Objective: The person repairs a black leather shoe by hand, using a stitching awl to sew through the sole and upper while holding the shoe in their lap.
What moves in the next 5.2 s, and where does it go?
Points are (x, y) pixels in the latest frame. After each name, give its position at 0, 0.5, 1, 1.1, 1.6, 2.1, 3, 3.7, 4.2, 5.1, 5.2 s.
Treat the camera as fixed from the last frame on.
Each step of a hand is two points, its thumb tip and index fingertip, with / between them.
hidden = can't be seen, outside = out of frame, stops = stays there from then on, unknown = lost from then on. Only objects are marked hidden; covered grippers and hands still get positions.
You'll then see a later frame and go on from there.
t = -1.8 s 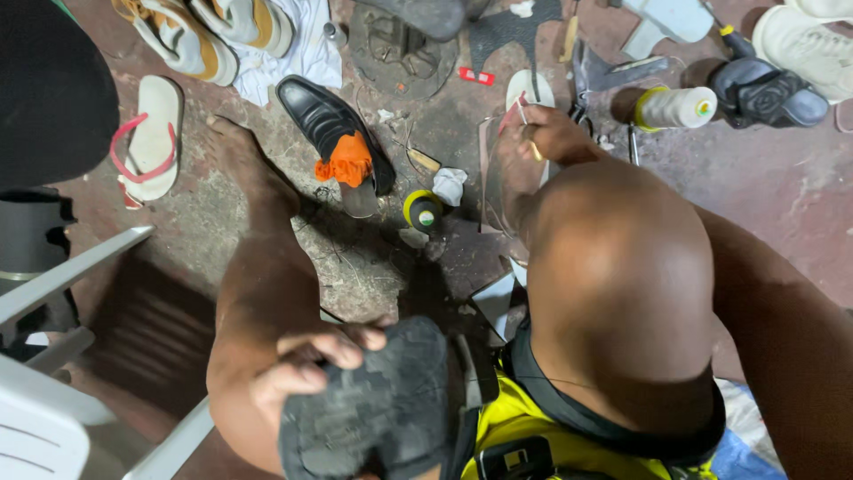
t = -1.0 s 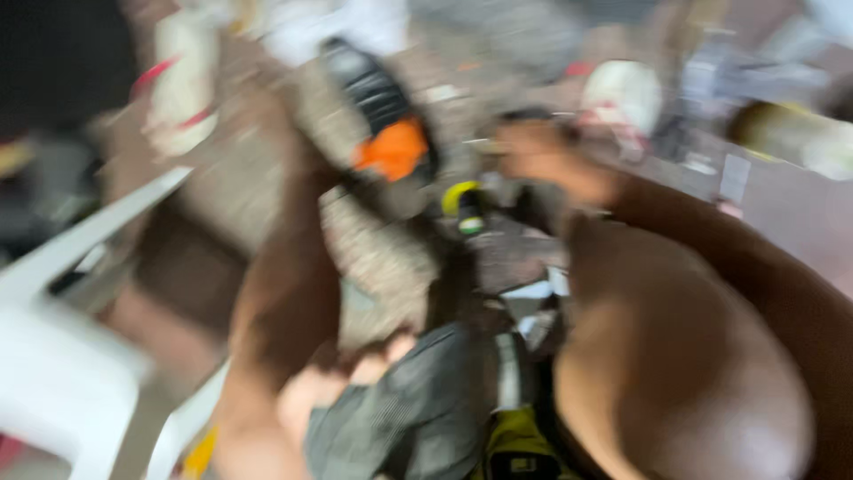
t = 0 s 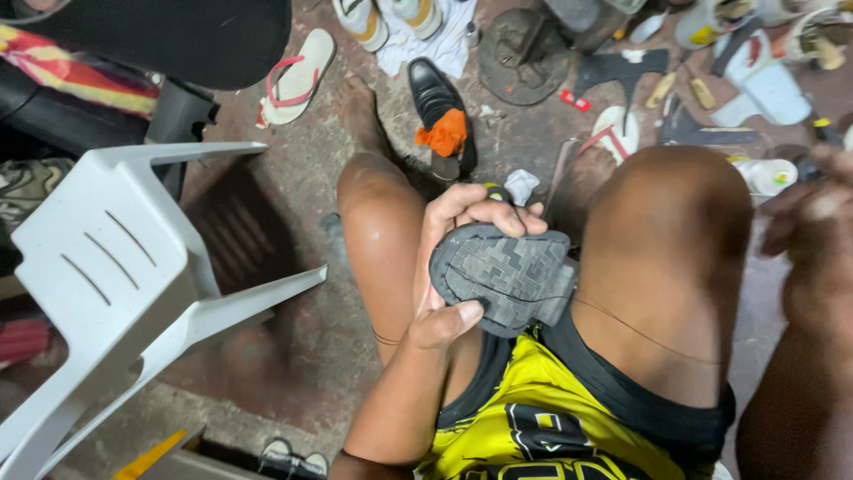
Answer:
black leather loafer: (504, 277) (509, 381) (543, 388) (548, 387) (577, 399) (597, 416) (633, 375) (584, 302) (609, 339) (551, 293) (552, 294)
wooden-handled stitching awl: (547, 247) (579, 418) (618, 441) (627, 442) (654, 447) (671, 449) hidden hidden (697, 411) (710, 354) (713, 364)
left hand: (475, 312)/(481, 195) (514, 418)/(514, 287) (556, 420)/(559, 319) (564, 414)/(570, 322) (596, 425)/(606, 341) (613, 420)/(631, 366) (678, 413)/(682, 377) (658, 417)/(719, 345) (604, 400)/(598, 318) (506, 307)/(523, 300) (509, 294)/(531, 293)
right hand: (806, 196)/(790, 181) (546, 388)/(524, 369) (585, 412)/(556, 374) (594, 415)/(564, 375) (608, 412)/(587, 380) (640, 431)/(607, 393) (705, 439)/(678, 400) (704, 426)/(698, 389) (702, 432)/(696, 417) (729, 370)/(712, 355) (726, 373)/(707, 358)

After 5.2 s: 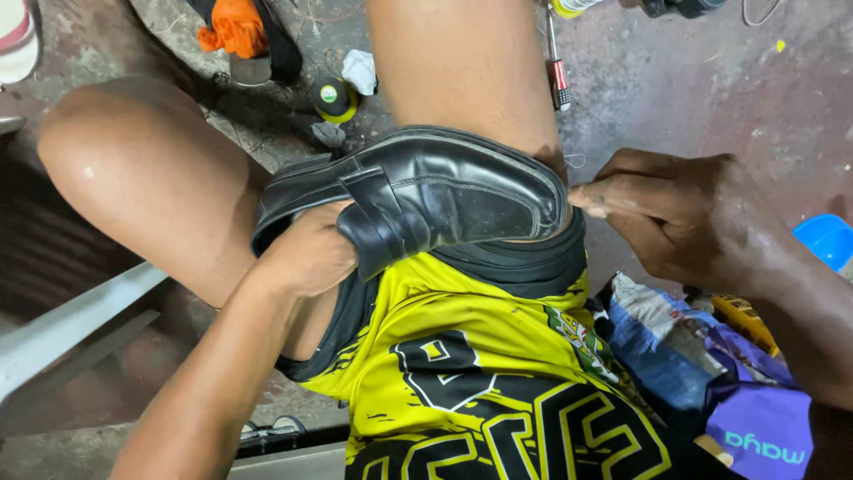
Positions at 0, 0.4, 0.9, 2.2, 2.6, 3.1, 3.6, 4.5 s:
black leather loafer: (413, 197) (400, 190) (392, 194) (412, 203) (409, 186) (414, 179) (418, 164) (410, 179)
wooden-handled stitching awl: (582, 201) hidden hidden (634, 200) stops
left hand: (374, 217)/(398, 206) (407, 227)/(419, 222) (408, 226)/(422, 214) (177, 319)/(177, 315) (340, 291)/(317, 283) (317, 290)/(303, 277) (311, 310)/(302, 303) (395, 246)/(412, 211)
right hand: (602, 204)/(579, 198) (607, 209)/(576, 202) (576, 227)/(560, 214) (577, 219)/(578, 147) (390, 297)/(316, 275) (389, 283)/(347, 269) (396, 280)/(356, 264) (403, 317)/(383, 298)

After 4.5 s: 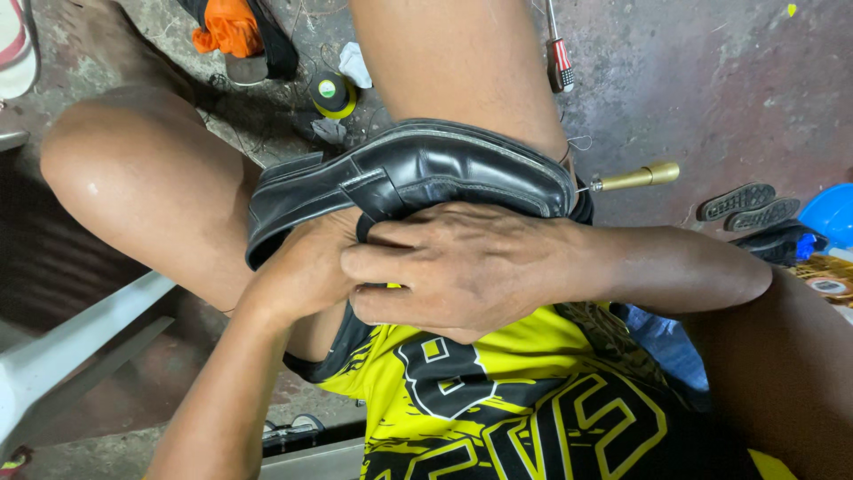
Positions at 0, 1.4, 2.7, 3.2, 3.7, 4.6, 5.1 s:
black leather loafer: (407, 180) (396, 212) (397, 201) (389, 210) (375, 209) (432, 208) (432, 208)
wooden-handled stitching awl: (630, 177) hidden hidden hidden (609, 190) (649, 180) (612, 211)
left hand: (394, 249)/(409, 213) (418, 235)/(436, 194) (404, 240)/(425, 209) (387, 242)/(399, 205) (377, 236)/(389, 216) (613, 235)/(617, 195) (610, 196)/(619, 181)
right hand: (403, 322)/(382, 304) (606, 243)/(579, 225) (558, 214)/(576, 197) (565, 241)/(580, 198) (555, 235)/(637, 187) (591, 210)/(675, 187) (560, 250)/(565, 189)

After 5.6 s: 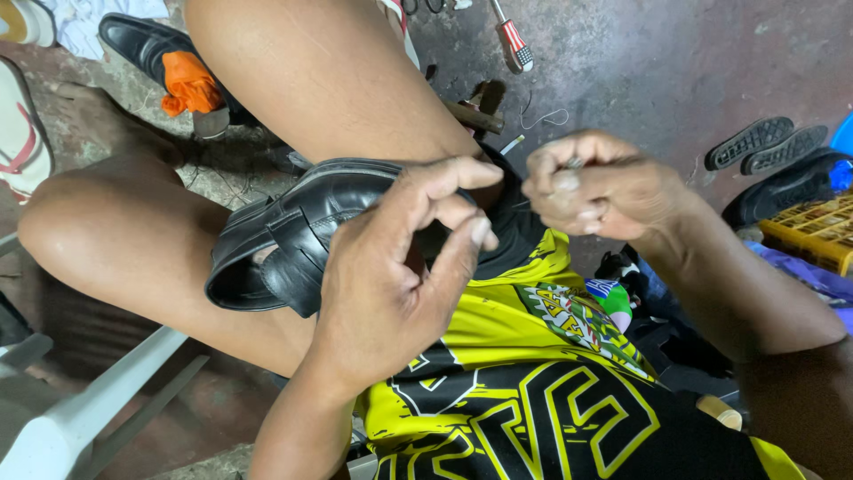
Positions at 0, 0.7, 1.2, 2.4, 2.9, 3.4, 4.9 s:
black leather loafer: (327, 227) (327, 227) (327, 227) (327, 227) (327, 227) (253, 299) (229, 272)
wooden-handled stitching awl: (573, 164) (691, 117) (676, 116) hidden (574, 218) (485, 208) (456, 154)
black stitching thread: hidden (574, 182) (566, 187) (531, 236) hidden hidden hidden
left hand: (476, 226)/(480, 173) (516, 237)/(551, 162) (518, 251)/(534, 192) (529, 239)/(503, 112) (524, 254)/(531, 179) (210, 386)/(185, 374) (263, 305)/(245, 302)
right hand: (559, 188)/(555, 195) (642, 148)/(641, 157) (615, 151)/(620, 166) (569, 211)/(563, 201) (586, 253)/(542, 198) (449, 255)/(447, 177) (421, 202)/(417, 133)

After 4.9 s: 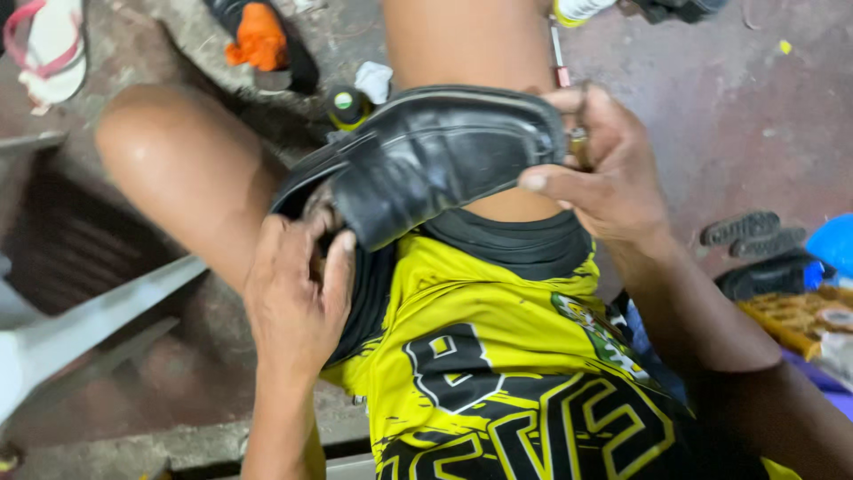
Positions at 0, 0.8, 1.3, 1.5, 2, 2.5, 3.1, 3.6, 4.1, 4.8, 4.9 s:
black leather loafer: (420, 157) (425, 170) (432, 162) (445, 160) (436, 167) (438, 168) (446, 172) (399, 186) (408, 177) (414, 183) (411, 175)
wooden-handled stitching awl: (577, 137) (582, 137) (595, 132) (602, 136) (594, 141) (594, 134) (604, 153) (608, 160) (694, 117) (560, 142) (558, 146)
black stitching thread: hidden (258, 270) (249, 268) (243, 272) (260, 262) (277, 282) hidden hidden (574, 146) (298, 278) (258, 297)
left hand: (342, 237)/(323, 229) (184, 289)/(191, 297) (370, 233)/(349, 216) (361, 231)/(332, 252) (300, 294)/(246, 269) (205, 299)/(203, 281) (366, 230)/(346, 246) (337, 218)/(344, 213) (355, 219)/(357, 188) (367, 227)/(370, 223) (371, 223)/(372, 225)
right hand: (526, 176)/(541, 110) (535, 181)/(540, 116) (549, 180)/(557, 120) (555, 185)/(563, 114) (552, 182)/(560, 117) (556, 174)/(558, 110) (542, 198)/(552, 113) (561, 228)/(573, 102) (671, 123)/(651, 135) (505, 133)/(537, 143) (505, 120)/(542, 132)

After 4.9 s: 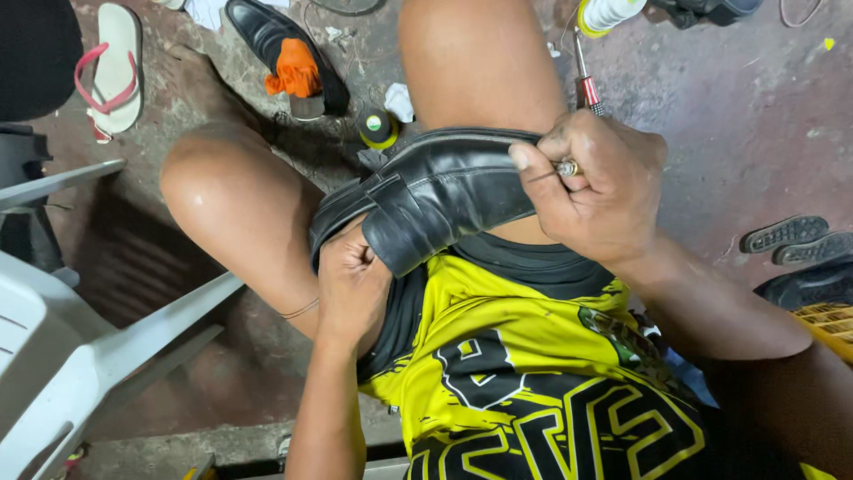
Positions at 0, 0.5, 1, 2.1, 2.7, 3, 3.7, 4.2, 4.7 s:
black leather loafer: (433, 197) (461, 208) (474, 245) (390, 292) (433, 280) (471, 263) (478, 227) (428, 220) (421, 219)
wooden-handled stitching awl: (568, 168) (651, 124) (698, 136) (423, 306) (477, 289) (521, 270) hidden hidden hidden
black stitching thread: (300, 311) (599, 157) (592, 210) (341, 275) stops
left hand: (398, 240)/(399, 242) (281, 256)/(240, 230) (504, 184)/(498, 210) (321, 270)/(376, 265) (417, 236)/(432, 241) (499, 225)/(489, 221) (559, 275)/(555, 200) (551, 267)/(553, 189) (542, 264)/(531, 183)
right hand: (517, 146)/(552, 156) (634, 122)/(629, 143) (669, 151)/(640, 146) (449, 309)/(403, 294) (525, 307)/(474, 275) (570, 286)/(524, 259) (627, 250)/(587, 222) (609, 258)/(579, 231) (567, 239)/(576, 229)

